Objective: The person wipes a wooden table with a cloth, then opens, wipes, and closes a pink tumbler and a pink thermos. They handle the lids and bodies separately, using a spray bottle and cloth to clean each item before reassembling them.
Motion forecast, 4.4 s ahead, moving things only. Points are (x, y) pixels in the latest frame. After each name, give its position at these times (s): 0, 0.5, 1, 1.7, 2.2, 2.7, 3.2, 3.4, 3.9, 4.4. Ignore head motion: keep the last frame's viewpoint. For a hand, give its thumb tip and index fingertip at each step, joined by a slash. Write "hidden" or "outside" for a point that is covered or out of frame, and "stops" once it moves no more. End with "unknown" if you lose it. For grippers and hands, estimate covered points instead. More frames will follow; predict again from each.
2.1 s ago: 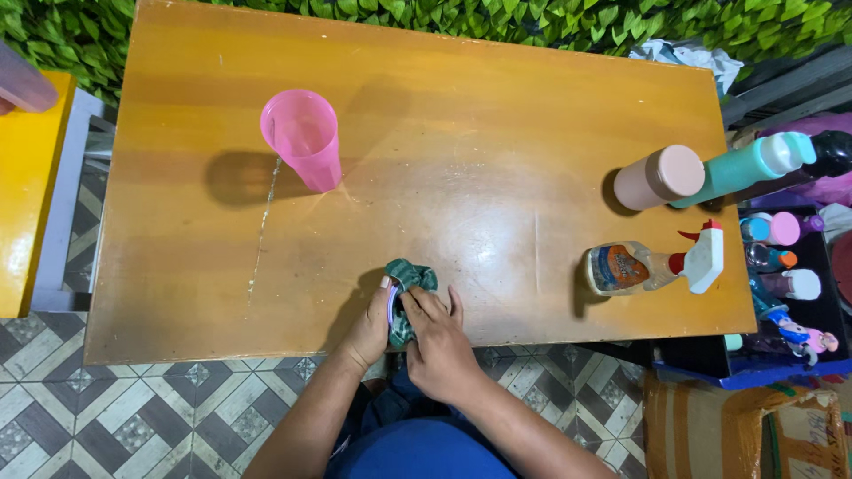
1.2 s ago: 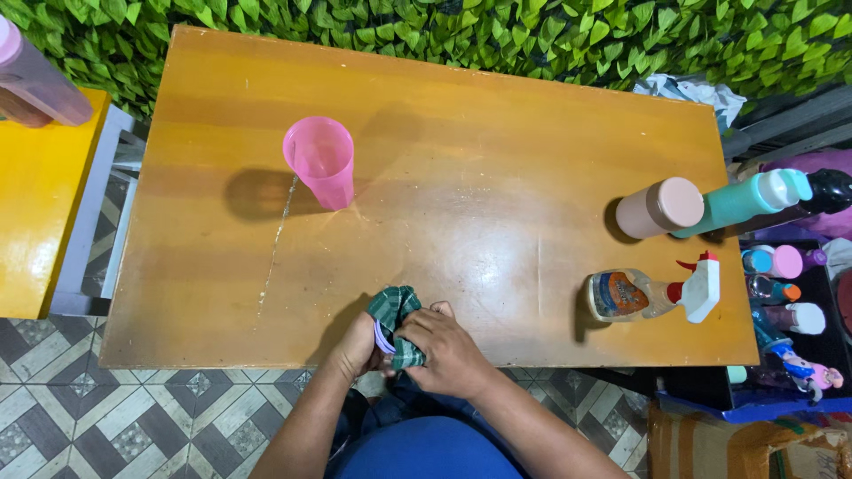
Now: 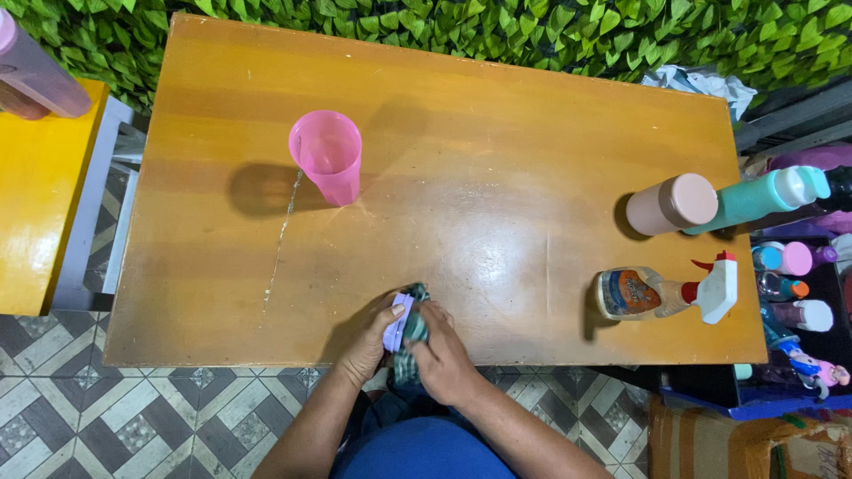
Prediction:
lavender tumbler lid: (397, 322) (409, 327) (388, 322) (408, 326) (402, 322) (392, 333) (409, 317) (427, 327) (421, 314) (410, 306)
green checked cloth: (414, 327) (437, 331) (412, 312) (430, 295) (400, 334) (422, 297) (442, 320) (461, 310) (454, 306) (446, 306)
left hand: (399, 302)/(419, 290) (415, 302)/(413, 300) (393, 313)/(405, 316) (385, 295)/(415, 292) (370, 300)/(419, 304) (387, 301)/(401, 296) (410, 302)/(412, 283) (417, 307)/(415, 293) (400, 304)/(406, 308) (394, 298)/(402, 320)
right hand: (407, 342)/(403, 310) (425, 328)/(424, 325) (410, 341)/(420, 318) (427, 316)/(429, 295) (403, 344)/(400, 319) (426, 322)/(427, 297) (438, 302)/(424, 300) (448, 292)/(438, 296) (444, 289)/(436, 296) (435, 290)/(428, 295)

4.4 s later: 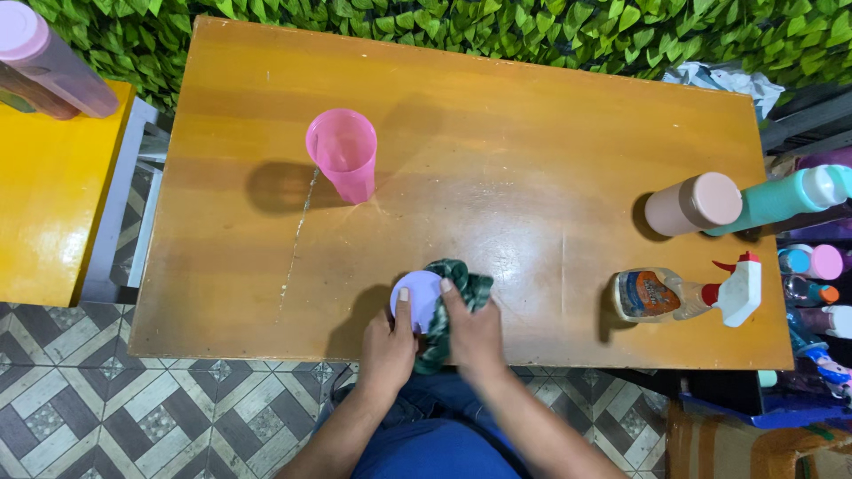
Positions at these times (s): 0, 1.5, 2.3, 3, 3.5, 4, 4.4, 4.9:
lavender tumbler lid: (418, 301) (415, 301) (423, 280) (428, 286) (423, 291) (421, 278) (428, 292) (422, 292)
green checked cloth: (454, 301) (448, 292) (457, 283) (459, 282) (454, 287) (458, 287) (466, 282) (454, 299)
left hand: (403, 292)/(410, 315) (394, 282)/(400, 297) (394, 268)/(406, 271) (402, 264)/(407, 273) (400, 265)/(405, 277) (395, 266)/(403, 275) (403, 279)/(418, 287) (421, 286)/(444, 283)
right hand: (444, 284)/(436, 290) (427, 286)/(421, 290) (437, 285)/(435, 272) (444, 280)/(437, 279) (439, 283)/(430, 282) (436, 287)/(437, 276) (443, 290)/(443, 276) (433, 303)/(434, 292)

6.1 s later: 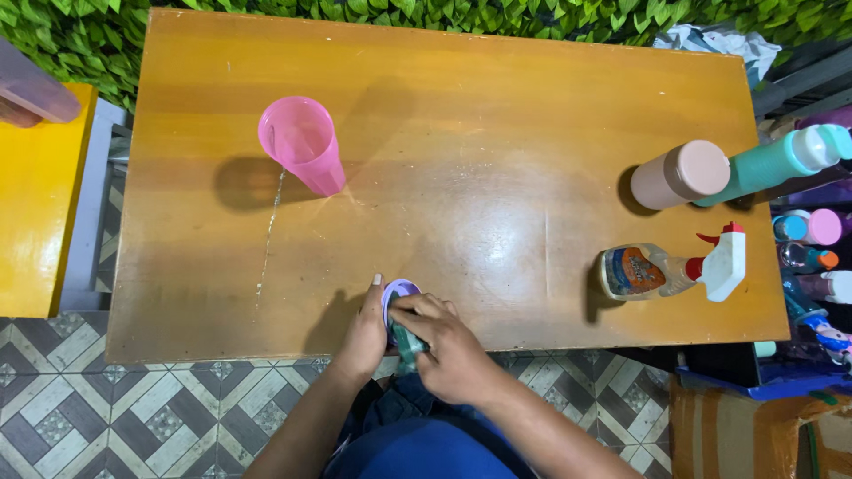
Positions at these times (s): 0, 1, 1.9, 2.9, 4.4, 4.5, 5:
lavender tumbler lid: (401, 301) (408, 317) (395, 331) (401, 329) (396, 270) (398, 272) (422, 261)
green checked cloth: (407, 341) (424, 354) (411, 381) (424, 337) (501, 259) (540, 230) (554, 246)
left hand: (375, 284)/(414, 305) (380, 299)/(395, 281) (364, 315)/(376, 301) (375, 316)/(388, 297) (370, 256)/(379, 244) (368, 256)/(376, 246) (397, 248)/(406, 238)
right hand: (424, 355)/(389, 314) (424, 300)/(403, 310) (416, 301)/(382, 317) (419, 297)/(408, 307) (496, 229)/(505, 247) (524, 225)/(547, 232) (502, 234)/(539, 207)

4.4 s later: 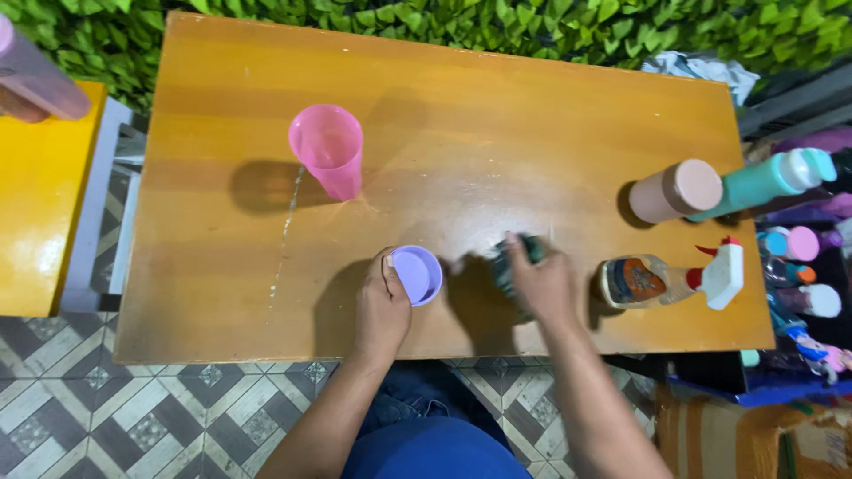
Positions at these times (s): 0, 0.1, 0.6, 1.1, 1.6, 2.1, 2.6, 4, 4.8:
lavender tumbler lid: (414, 275) (415, 278) (439, 267) (479, 244) (486, 247) (486, 230) (476, 236) (493, 230) (506, 230)
green checked cloth: (514, 266) (550, 239) (560, 257) (557, 249) stops
translucent pink tumbler: (329, 150) (329, 150) (329, 150) (329, 150) (326, 147) (454, 246) (454, 266) (438, 269) (448, 255)
left hand: (390, 261)/(397, 249) (387, 261)/(394, 251) (415, 254)/(422, 245) (382, 224)/(326, 218) (375, 158)/(307, 128) (471, 263)/(433, 218) (473, 285)/(436, 240) (387, 280)/(378, 289) (422, 255)/(391, 223)
right hand: (511, 238)/(517, 255) (536, 234)/(557, 241) (515, 243)/(550, 218) (482, 236)/(470, 237) (493, 240)/(482, 239) (486, 227)/(474, 216) (482, 237)/(468, 217) (489, 230)/(475, 210) (503, 202)/(485, 236)

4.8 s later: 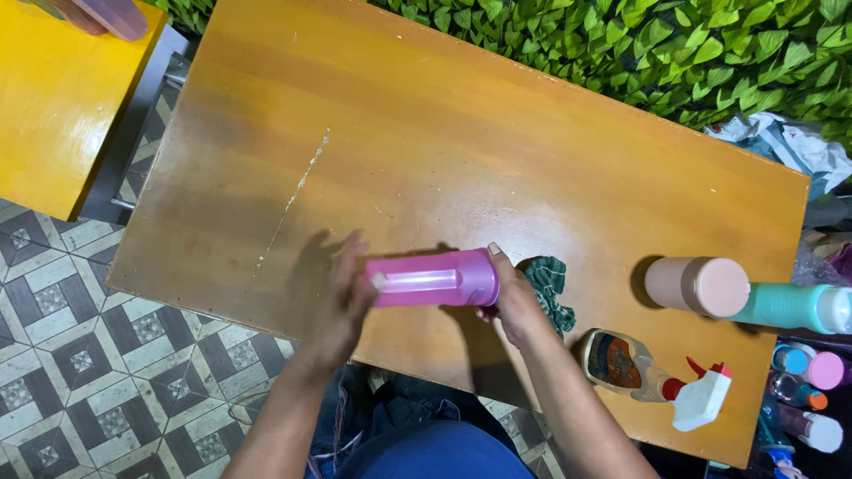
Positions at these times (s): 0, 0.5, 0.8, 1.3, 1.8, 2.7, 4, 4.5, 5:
lavender tumbler lid: (491, 275) (499, 268) (499, 265) (499, 257) (459, 276) (349, 140) (310, 70) (287, 60) (273, 56)
translucent pink tumbler: (429, 279) (436, 283) (438, 285) (438, 284) (416, 289) (363, 172) (334, 114) (316, 110) (304, 96)
left hand: (387, 286)/(370, 241) (397, 316)/(395, 279) (404, 326)/(399, 291) (406, 324)/(385, 286) (407, 317)/(384, 269) (287, 277)/(262, 235) stops
right hand: (495, 247)/(469, 274) (503, 248)/(481, 256) (500, 248)/(485, 250) (498, 254)/(496, 236) (414, 314)/(425, 276) (324, 182)/(363, 154) (282, 134)/(320, 117) (261, 129)/(299, 113) (293, 177)/(333, 131)

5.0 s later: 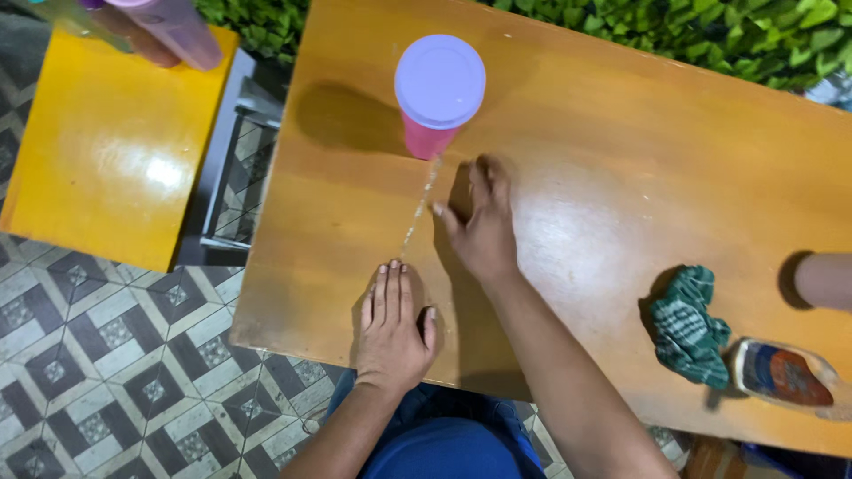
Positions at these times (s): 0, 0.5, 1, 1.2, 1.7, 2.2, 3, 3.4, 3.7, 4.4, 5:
pale pink thermos: (825, 282) (825, 282) (825, 282) (825, 282) (825, 282) (825, 282) (766, 224) (736, 221) (689, 218) (585, 240) (546, 262)
left hand: (431, 311)/(398, 266) (442, 314)/(409, 266) (539, 325)/(510, 275) (603, 335)/(580, 282) (664, 333)/(645, 285) (821, 295)/(807, 253) outside outside/(829, 217) (846, 261)/(796, 219) (631, 284)/(610, 228) (591, 306)/(582, 239)
right hand: (435, 206)/(480, 151) (518, 325)/(548, 282) (614, 345)/(644, 313) (655, 360)/(675, 333) (751, 416)/(763, 393) outside outside outside/(845, 264) outside (702, 310)/(747, 237) (586, 310)/(646, 242)

